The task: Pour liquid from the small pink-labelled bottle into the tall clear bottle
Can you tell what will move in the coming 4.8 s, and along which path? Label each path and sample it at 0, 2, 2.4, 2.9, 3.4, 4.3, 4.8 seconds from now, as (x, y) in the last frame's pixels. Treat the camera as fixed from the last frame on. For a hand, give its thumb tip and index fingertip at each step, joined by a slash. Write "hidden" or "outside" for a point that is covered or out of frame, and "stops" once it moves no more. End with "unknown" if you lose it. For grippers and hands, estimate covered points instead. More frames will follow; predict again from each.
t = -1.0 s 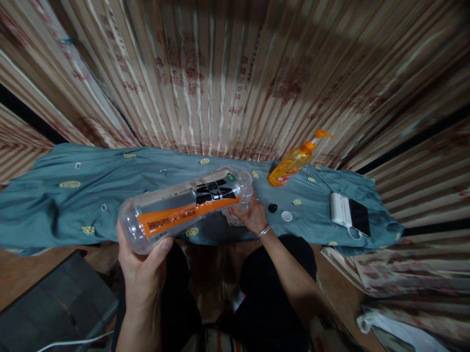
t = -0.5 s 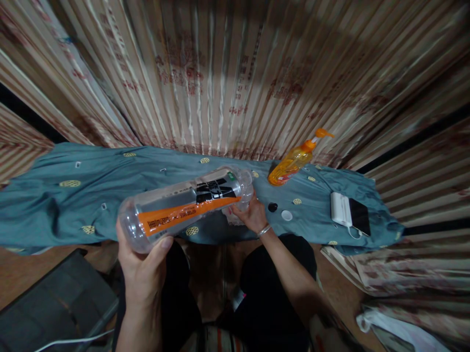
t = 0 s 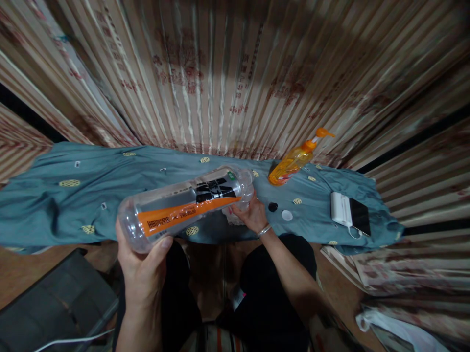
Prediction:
left hand: (175, 233)/(141, 203) (173, 230)/(134, 199) (172, 227)/(144, 204) (177, 223)/(155, 201) (178, 226)/(154, 199) (174, 226)/(153, 205) (173, 227)/(150, 206)

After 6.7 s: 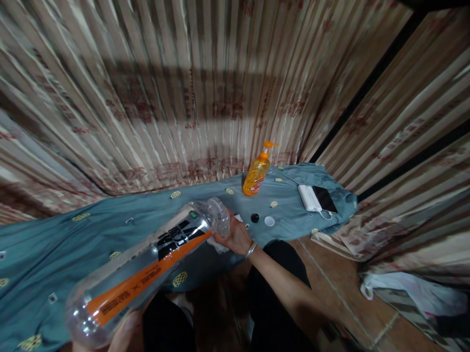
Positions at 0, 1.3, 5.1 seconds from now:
left hand: (135, 298)/(107, 282) (143, 297)/(112, 280) (140, 297)/(115, 286)

